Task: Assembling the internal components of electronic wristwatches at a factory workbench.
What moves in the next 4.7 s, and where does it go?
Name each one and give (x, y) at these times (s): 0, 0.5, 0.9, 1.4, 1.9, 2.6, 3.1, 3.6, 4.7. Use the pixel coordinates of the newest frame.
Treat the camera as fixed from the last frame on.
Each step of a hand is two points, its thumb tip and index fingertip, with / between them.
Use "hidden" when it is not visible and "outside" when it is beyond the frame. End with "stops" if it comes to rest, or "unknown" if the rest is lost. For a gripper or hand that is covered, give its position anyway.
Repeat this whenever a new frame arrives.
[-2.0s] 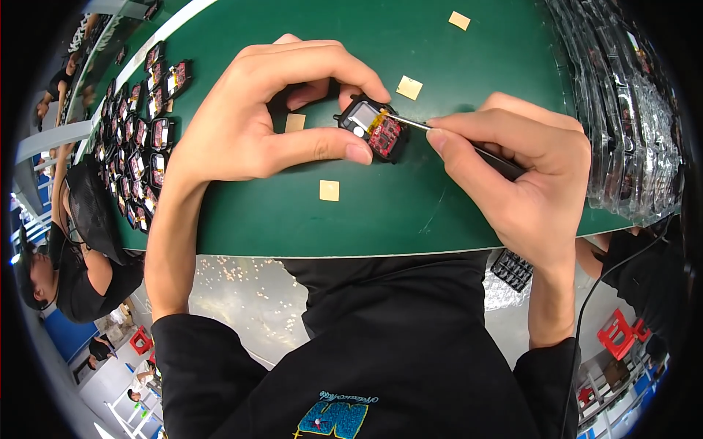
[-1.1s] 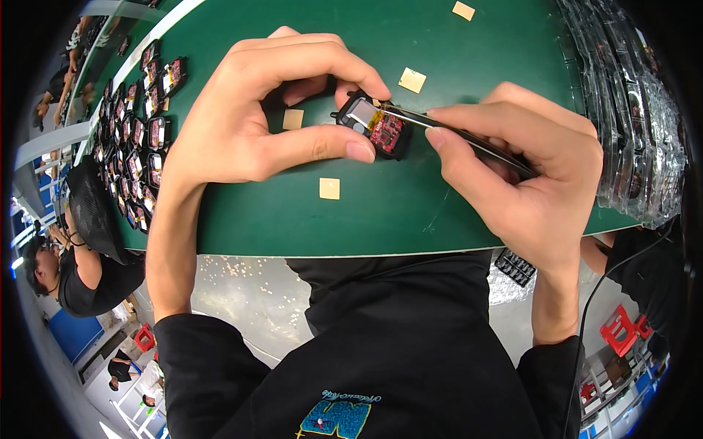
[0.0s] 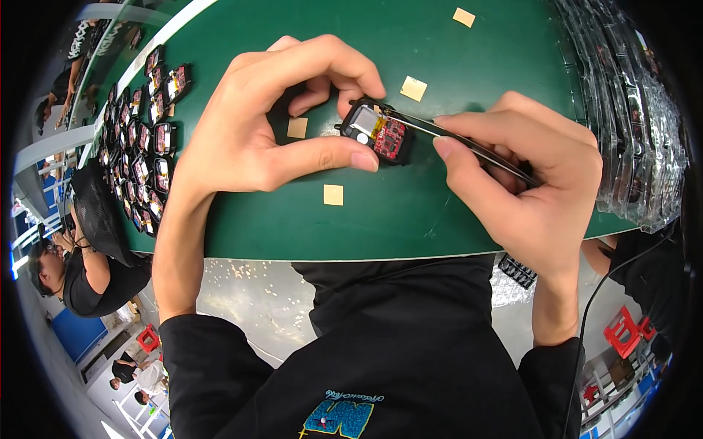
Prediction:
metal tweezers with black grip: (461, 140) (460, 139) (466, 140) (447, 136) (462, 145) (462, 159) (445, 129) (507, 118) (467, 111)
open black watch case with red circuit board: (377, 131) (381, 125) (385, 128) (383, 127) (374, 132) (374, 142) (350, 130) (386, 112) hidden
left hand: (352, 172)/(366, 94) (360, 170)/(375, 89) (360, 166)/(377, 93) (362, 176)/(378, 96) (351, 183)/(372, 100) (350, 185)/(368, 115) (356, 170)/(371, 111) (391, 146)/(388, 100) unknown
right hand: (452, 147)/(446, 123) (454, 135)/(444, 117) (463, 141)/(456, 119) (451, 137)/(441, 115) (451, 146)/(443, 127) (452, 155)/(443, 141) (453, 128)/(450, 115) (487, 106)/(486, 99) (457, 109)/(451, 97)

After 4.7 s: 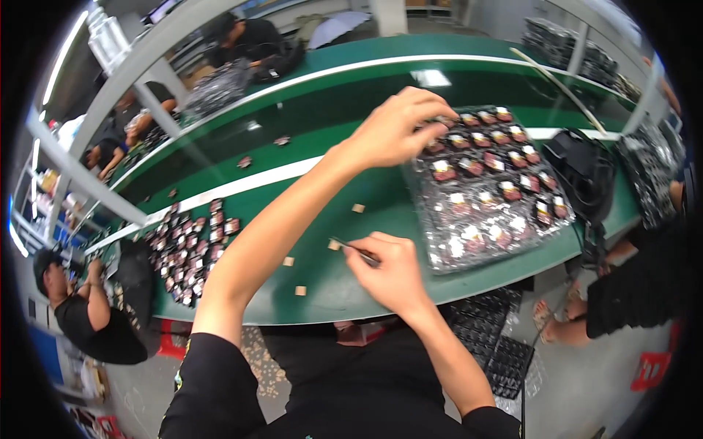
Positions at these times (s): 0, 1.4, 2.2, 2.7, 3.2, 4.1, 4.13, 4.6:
metal tweezers with black grip: (357, 251) (371, 247) (374, 227) hidden hidden (346, 260) stops
open black watch case with red circuit board: (244, 162) (218, 190) (219, 200) (219, 206) (219, 206) hidden hidden hidden
open black watch case with red circuit board: hidden (177, 192) (231, 213) (290, 234) (302, 237) (306, 256) stops
left hand: (437, 133)/(447, 118) (224, 201)/(224, 192) (244, 175)/(237, 161) (325, 240)/(324, 210) (327, 249)/(326, 224) (308, 285)/(313, 247) stops
right hand: (351, 251)/(350, 247) (358, 246)/(362, 242) (375, 235)/(383, 232) (388, 233)/(390, 234) (390, 238)/(393, 241) (343, 261)/(341, 254) (341, 262)/(340, 256) (348, 262)/(337, 250)

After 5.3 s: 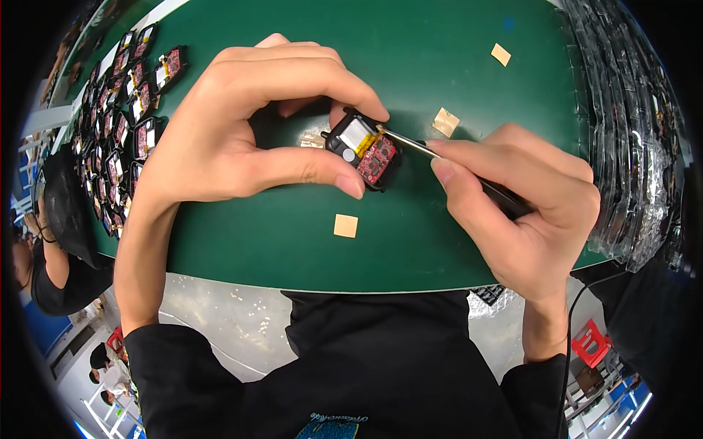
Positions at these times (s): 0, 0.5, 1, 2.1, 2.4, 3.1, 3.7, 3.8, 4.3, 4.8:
metal tweezers with black grip: (456, 166) (456, 169) (455, 172) (496, 146) (483, 138) (478, 144) (500, 159) (494, 157) (496, 135) (492, 152)
open black watch case with red circuit board: (364, 148) (367, 148) (366, 150) (349, 132) hidden hidden hidden hidden hidden hidden
open black watch case with red circuit board: hidden hidden hidden hidden hidden hidden hidden hidden (335, 64) (365, 101)
left hand: (335, 215)/(365, 113) (339, 218)/(364, 118) (340, 215)/(360, 121) (321, 159)/(327, 95) (599, 186)/(640, 114) (564, 15)/(572, 2) outside outside (313, 93)/(362, 21) (351, 147)/(372, 71)
right hand: (455, 170)/(441, 146) (455, 174)/(440, 152) (454, 175)/(439, 152) (484, 142)/(491, 117) (470, 139)/(465, 127) (470, 143)/(464, 120) (485, 152)/(485, 135) (472, 152)/(470, 134) (484, 133)/(485, 111) (479, 149)/(485, 128)

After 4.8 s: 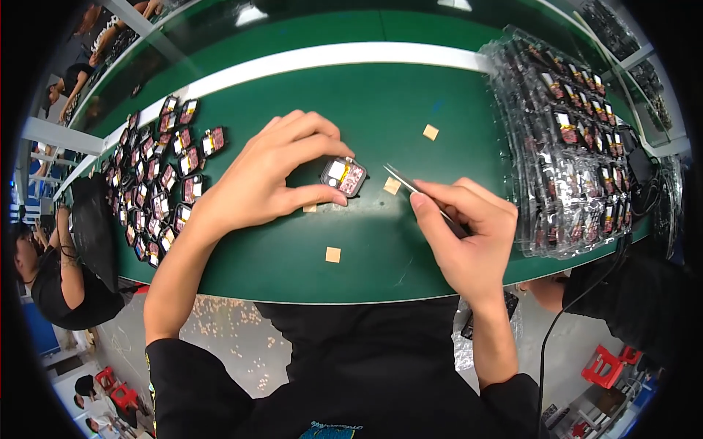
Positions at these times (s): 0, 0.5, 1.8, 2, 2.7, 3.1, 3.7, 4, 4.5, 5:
metal tweezers with black grip: (426, 199) (413, 213) (413, 206) (409, 203) (410, 203) (432, 195) (417, 179) (429, 191) (420, 195) (425, 198)
open black watch case with red circuit board: (344, 176) (359, 201) (360, 195) (358, 194) (358, 194) (351, 178) hidden hidden hidden hidden
open black watch case with red circuit board: hidden hidden hidden hidden hidden (145, 67) (145, 67) (145, 67) (180, 62) (355, 162)
left hand: (336, 206)/(347, 155) (345, 236)/(362, 176) (343, 235)/(358, 171) (341, 234)/(358, 168) (344, 231)/(359, 170) (347, 207)/(357, 159) unknown
right hand: (417, 198)/(420, 184) (410, 214)/(405, 203) (416, 208)/(406, 193) (412, 206)/(401, 192) (412, 207)/(404, 196) (423, 191)/(424, 188) (418, 178)/(417, 167) (420, 188)/(420, 176) (413, 191)/(414, 179) (418, 195)/(419, 182)

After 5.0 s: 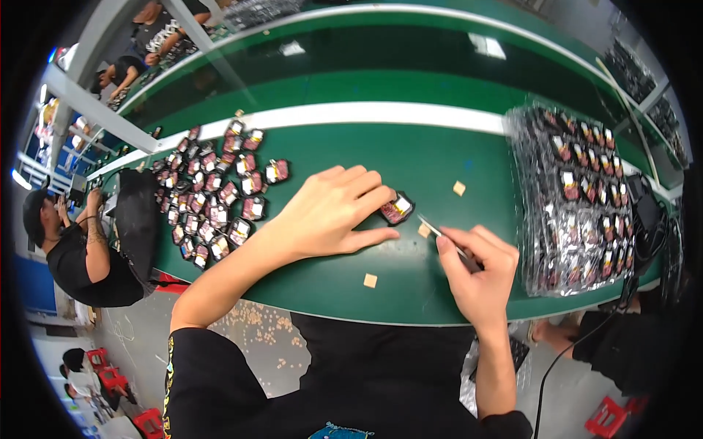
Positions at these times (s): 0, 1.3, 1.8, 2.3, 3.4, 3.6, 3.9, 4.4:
metal tweezers with black grip: (450, 243) (441, 250) (443, 249) (436, 248) (438, 258) (437, 261) (451, 248) (451, 246)
open black watch case with red circuit board: (397, 207) (399, 241) (398, 236) (399, 235) (390, 247) (390, 248) (392, 245) (448, 213)
left hand: (387, 230)/(383, 196) (380, 269)/(406, 220) (383, 264)/(401, 214) (383, 263)/(399, 215) (374, 274)/(392, 229) (372, 274)/(392, 230) (375, 267)/(395, 225) (444, 240)/(461, 187)
right hand: (445, 240)/(447, 229) (439, 250)/(436, 243) (443, 249)/(438, 238) (438, 249)/(431, 234) (437, 261)/(430, 249) (437, 262)/(429, 252) (447, 249)/(445, 241) (442, 237)/(441, 229)

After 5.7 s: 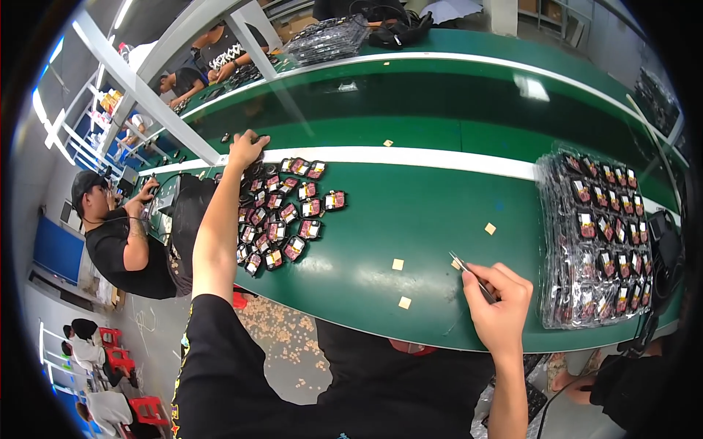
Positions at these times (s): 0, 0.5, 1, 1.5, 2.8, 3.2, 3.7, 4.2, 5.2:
metal tweezers with black grip: (472, 277) (473, 273) (472, 278) (474, 272) (457, 284) (457, 283) (458, 282) (457, 281) (455, 287)
open black watch case with red circuit board: hidden hidden (262, 162) (423, 255) (420, 271) (418, 271) (416, 268) (416, 270) (414, 275)
left hand: (264, 139)/(250, 137) (266, 138)/(258, 139) (279, 164)/(275, 157) (417, 277)/(439, 244) (404, 297)/(422, 255) (402, 297)/(421, 254) (401, 288)/(418, 247) (397, 290)/(415, 249) (396, 298)/(415, 261)
right hand: (467, 276)/(469, 266) (469, 272)/(471, 263) (468, 275)/(470, 266) (469, 269)/(472, 263) (456, 285)/(453, 278) (456, 282)/(453, 275) (456, 282)/(452, 272) (456, 282)/(449, 269) (454, 288)/(448, 278)

